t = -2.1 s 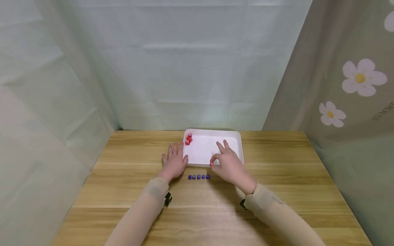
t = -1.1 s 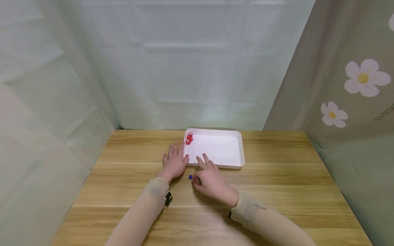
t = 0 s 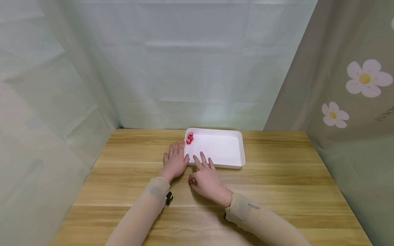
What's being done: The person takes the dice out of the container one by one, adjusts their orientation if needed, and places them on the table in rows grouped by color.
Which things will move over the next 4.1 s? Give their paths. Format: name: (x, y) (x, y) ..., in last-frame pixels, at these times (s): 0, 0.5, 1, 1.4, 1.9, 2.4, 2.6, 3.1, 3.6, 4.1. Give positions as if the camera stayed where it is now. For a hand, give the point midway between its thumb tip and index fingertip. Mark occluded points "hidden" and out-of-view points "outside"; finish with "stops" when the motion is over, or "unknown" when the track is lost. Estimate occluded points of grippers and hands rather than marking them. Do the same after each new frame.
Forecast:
right hand: (184, 185) (183, 184) (183, 183) (184, 180) (188, 163) (187, 147) (186, 144) (183, 142) (183, 140) (183, 144)

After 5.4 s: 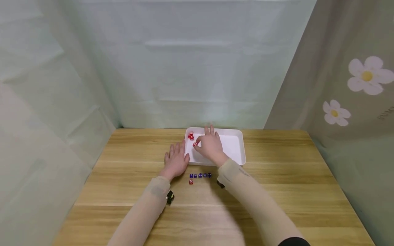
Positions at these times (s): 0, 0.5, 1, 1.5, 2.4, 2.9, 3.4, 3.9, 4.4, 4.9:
red die with white pips: (196, 144) (199, 147) (202, 155) (201, 166) (197, 179) stops
right hand: (189, 146) (193, 149) (197, 157) (196, 168) (191, 182) (190, 183) (190, 183) (190, 182) (190, 179) (193, 173)

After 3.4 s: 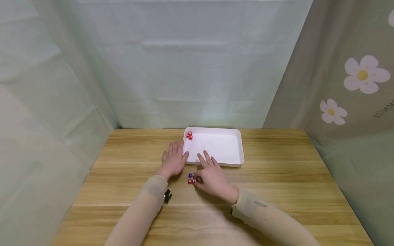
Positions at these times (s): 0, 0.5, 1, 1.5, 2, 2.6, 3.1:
right hand: (189, 183) (189, 182) (189, 179) (192, 172) (196, 161) (193, 150) (188, 142)

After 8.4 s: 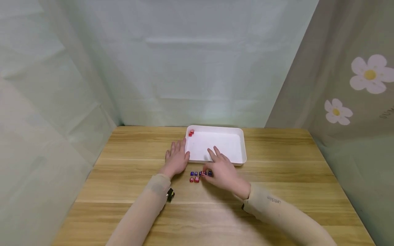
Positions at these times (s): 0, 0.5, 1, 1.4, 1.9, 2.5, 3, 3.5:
right hand: (197, 175) (197, 180) (197, 181) (196, 181) (196, 181) (197, 171) (196, 156) (190, 144)

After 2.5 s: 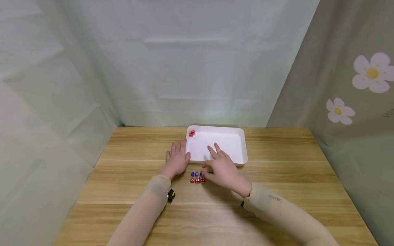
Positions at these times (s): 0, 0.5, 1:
right hand: (197, 172) (195, 157) (190, 144)

